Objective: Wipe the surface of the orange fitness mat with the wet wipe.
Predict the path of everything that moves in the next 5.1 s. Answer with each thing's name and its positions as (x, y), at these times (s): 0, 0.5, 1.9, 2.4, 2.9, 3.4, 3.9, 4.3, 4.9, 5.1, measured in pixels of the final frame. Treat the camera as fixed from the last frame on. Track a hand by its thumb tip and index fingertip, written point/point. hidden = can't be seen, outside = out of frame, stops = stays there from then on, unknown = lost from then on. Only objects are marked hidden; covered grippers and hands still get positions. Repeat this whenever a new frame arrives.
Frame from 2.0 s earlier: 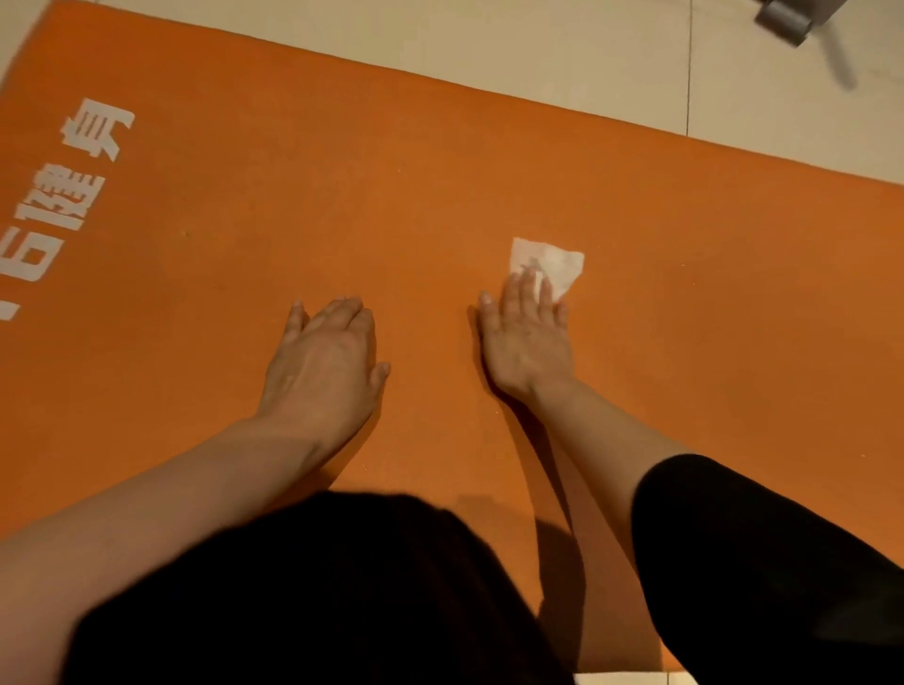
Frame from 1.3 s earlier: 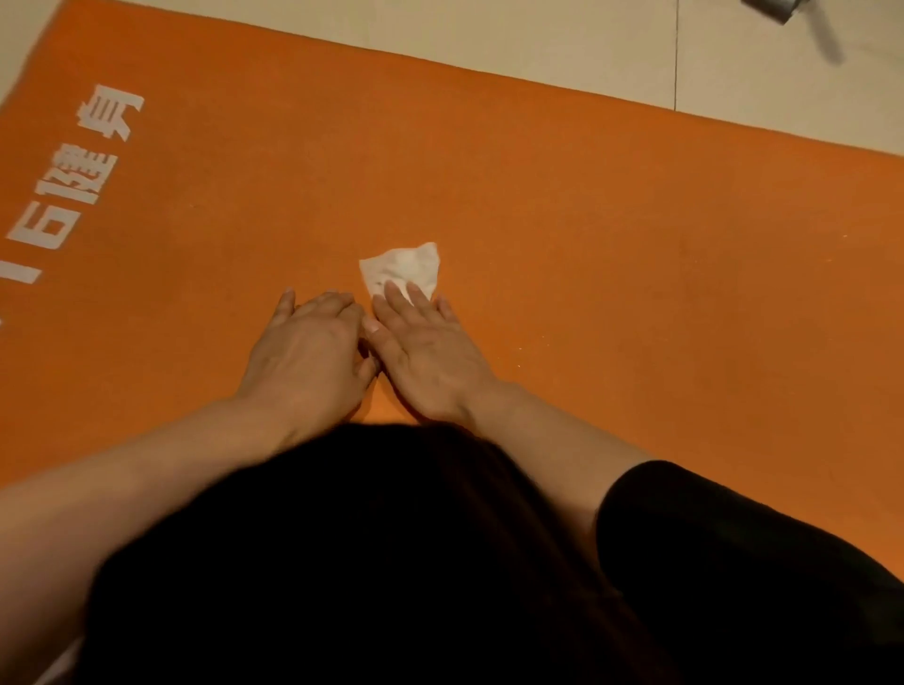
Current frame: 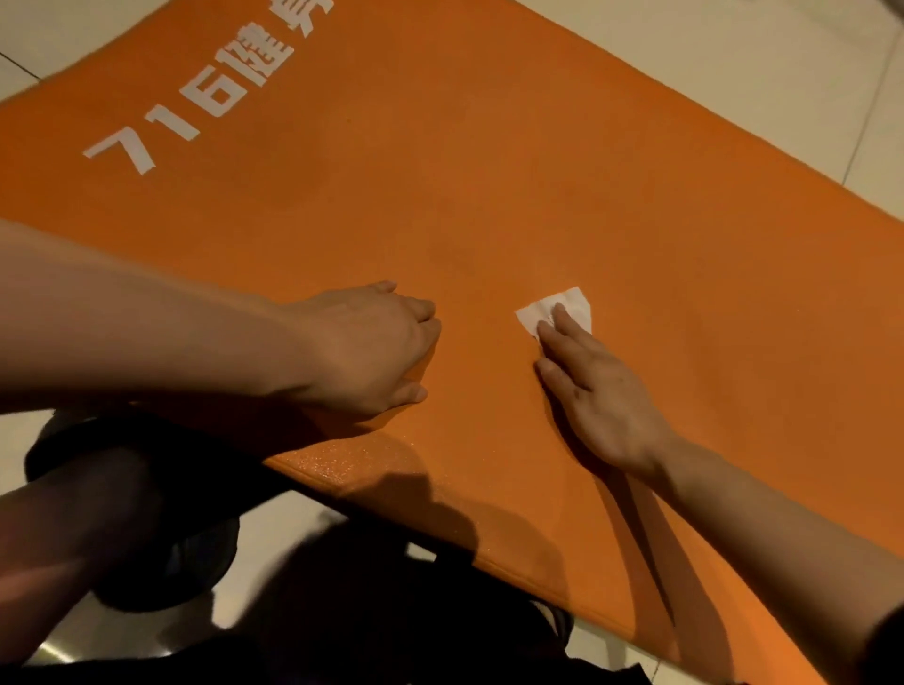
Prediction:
white wet wipe: (557, 314) (569, 320) (386, 433) (509, 389) (721, 313) (556, 429) (530, 512) (554, 508) (549, 432) (519, 335)
orange fitness mat: (621, 332) (621, 332) (533, 267) (668, 277) (850, 292) (762, 395) (696, 371) (654, 335) (644, 330) (644, 330)
left hand: (434, 387)/(440, 320) (402, 406)/(423, 324) (270, 490)/(324, 358) unknown
right hand: (538, 357)/(535, 313) (534, 351)/(536, 312) (404, 531)/(361, 452) unknown

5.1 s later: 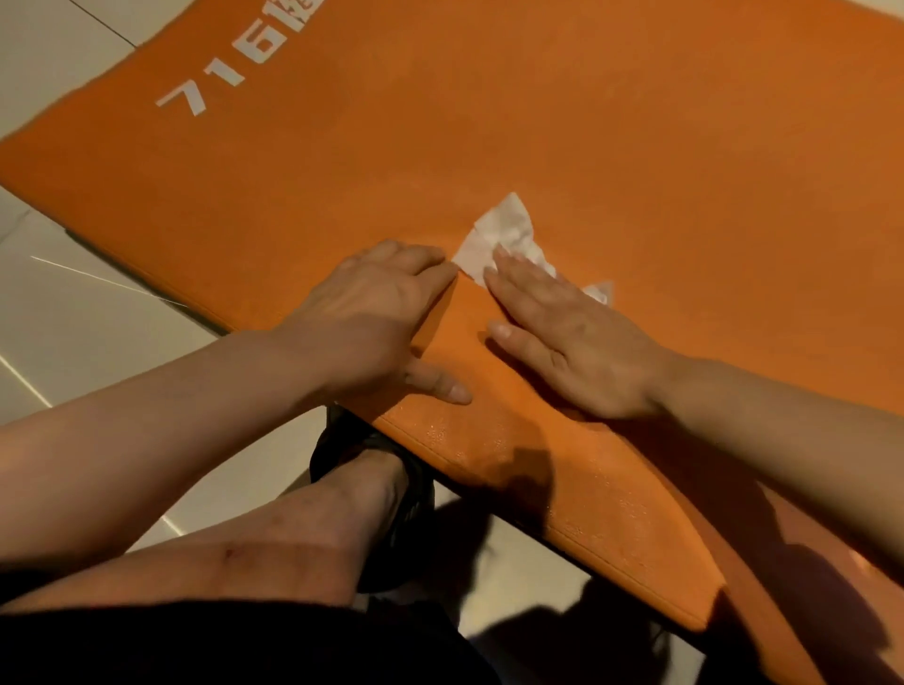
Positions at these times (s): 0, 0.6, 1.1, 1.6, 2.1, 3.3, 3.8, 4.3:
white wet wipe: (503, 240) (548, 187) (594, 145) (648, 113) (725, 43) outside outside (874, 60)
left hand: (475, 412)/(464, 263) (516, 303)/(499, 214) (539, 257)/(534, 173) (568, 226)/(578, 135) (603, 156)/(615, 73) (691, 124)/(714, 38) (672, 149)/(691, 57) (631, 179)/(635, 98)
right hand: (500, 324)/(487, 260) (541, 248)/(529, 214) (586, 209)/(577, 170) (614, 182)/(624, 142) (672, 98)/(693, 66) (820, 6)/(847, 3) (751, 20)/(787, 10) (805, 104)/(850, 78)

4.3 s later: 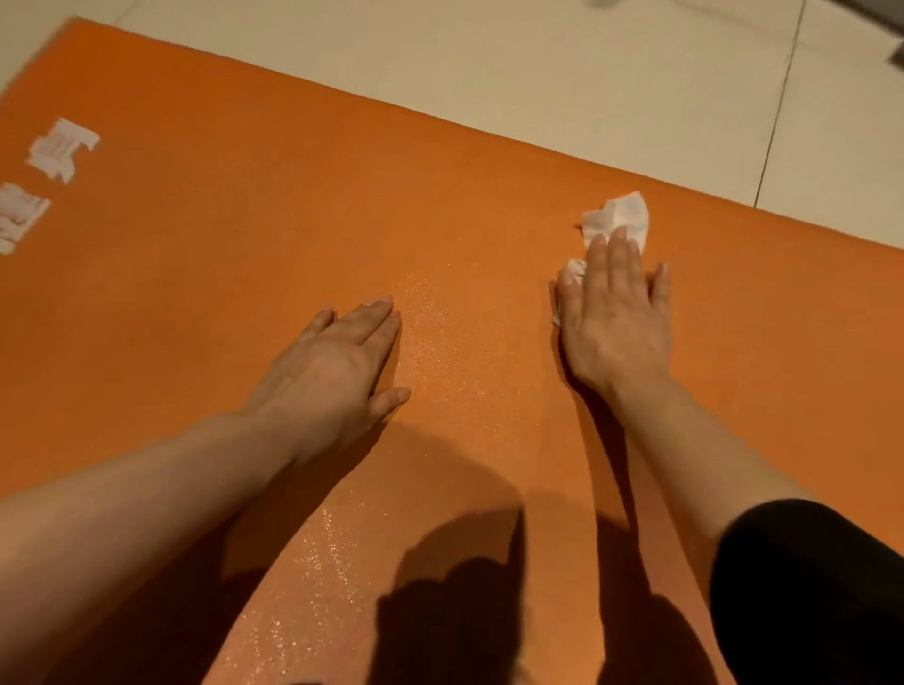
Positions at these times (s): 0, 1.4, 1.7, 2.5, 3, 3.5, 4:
white wet wipe: (614, 229) (538, 359) (319, 405) (420, 508) (334, 594) (180, 657) outside
left hand: (414, 380)/(400, 290) (322, 551)/(303, 445) (310, 587)/(294, 476) outside/(244, 546) outside/(220, 594) outside outside
right hand: (567, 274)/(604, 237) (503, 419)/(529, 365) (289, 476)/(318, 407) (397, 585)/(412, 502) outside/(338, 578) outside/(200, 633) outside

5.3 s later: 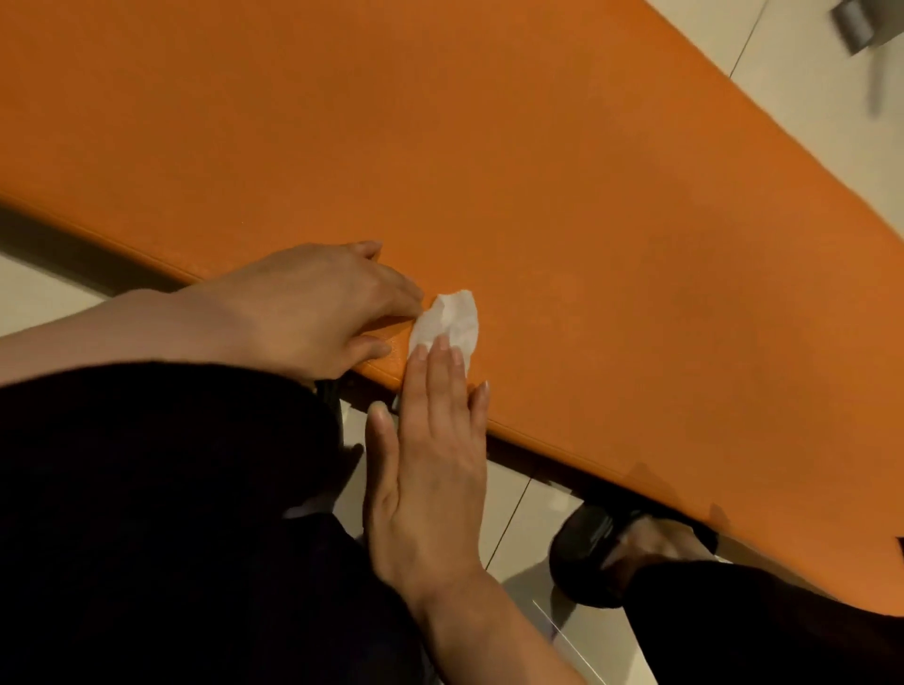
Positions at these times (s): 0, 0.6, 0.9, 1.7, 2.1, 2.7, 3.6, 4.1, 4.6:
white wet wipe: (446, 326) (474, 302) (485, 276) (555, 251) (564, 221) (576, 191) (626, 126) (641, 57) (645, 14)
left hand: (399, 344)/(436, 300) (405, 342)/(435, 294) (409, 339)/(438, 288) (435, 325)/(453, 250) (437, 299)/(451, 236) (467, 265)/(480, 200) (485, 196)/(497, 132) (512, 147)/(533, 83) (542, 103)/(575, 43)
right hand: (389, 404)/(420, 340) (452, 372)/(459, 314) (444, 315)/(460, 279) (520, 284)/(535, 257) (531, 250)/(539, 230) (528, 214)/(547, 197) (580, 151)/(607, 135) (596, 76)/(619, 67) (597, 35)/(617, 24)

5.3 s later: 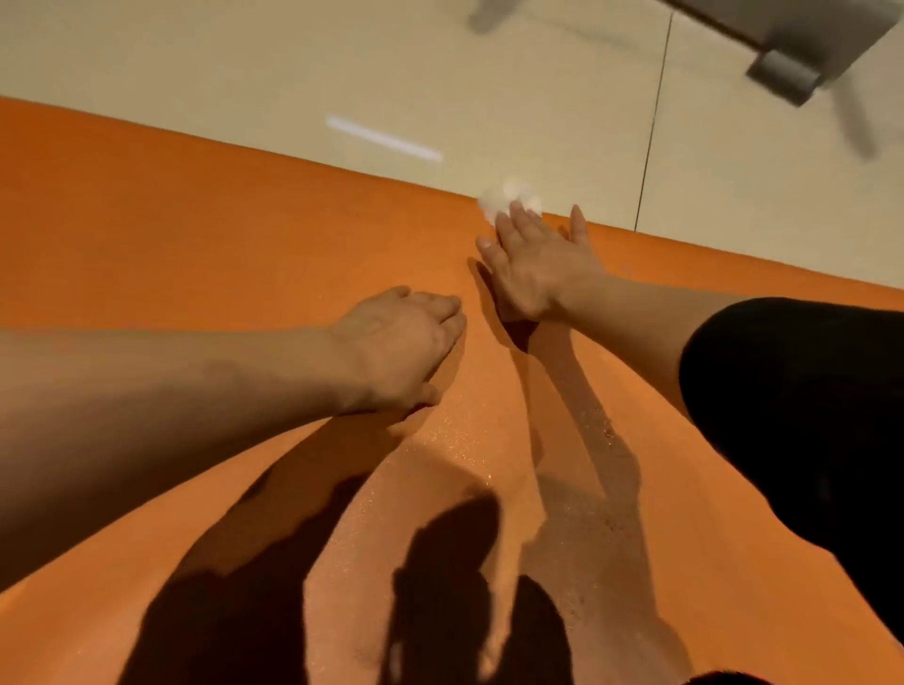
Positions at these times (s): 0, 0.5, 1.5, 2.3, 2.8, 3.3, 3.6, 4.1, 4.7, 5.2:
white wet wipe: (510, 202) (605, 216) (571, 255) (460, 341) (441, 396) (442, 434) (460, 426) (389, 508) (342, 652) (372, 596)
left hand: (450, 391)/(475, 302) (521, 381)/(521, 293) (460, 403)/(445, 315) (435, 458)/(430, 379) (421, 488)/(415, 406) (410, 508)/(408, 421) (408, 539)/(408, 450) outside/(340, 569) outside/(316, 632) outside/(313, 650)
right hand: (490, 244)/(509, 207) (574, 260)/(590, 219) (559, 318)/(558, 268) (451, 425)/(449, 358) (444, 482)/(435, 409) (456, 527)/(443, 446) (430, 529)/(442, 441) (379, 623)/(382, 518) outside/(344, 634) (399, 638)/(357, 581)

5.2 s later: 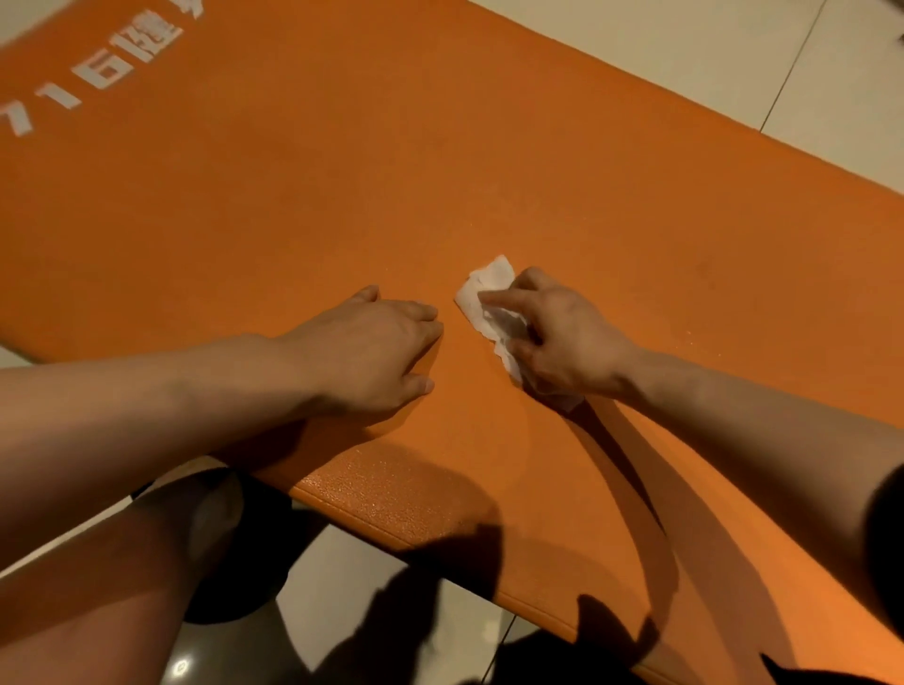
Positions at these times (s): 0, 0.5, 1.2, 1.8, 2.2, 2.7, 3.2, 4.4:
white wet wipe: (493, 304) (535, 280) (502, 248) (464, 284) (441, 341) (338, 393) (454, 499) (496, 451)
left hand: (439, 378)/(446, 320) (443, 362)/(448, 305) (435, 363)/(448, 300) (384, 409)/(408, 331) (366, 419)/(392, 349) (316, 465)/(374, 373) (380, 541)/(450, 418) (468, 476)/(503, 393)
right hand: (507, 335)/(482, 296) (539, 326)/(550, 331) (498, 295)/(490, 255) (433, 329)/(450, 289) (392, 391)/(427, 343) (261, 456)/(327, 385) (404, 572)/(450, 502) (455, 563)/(473, 446)

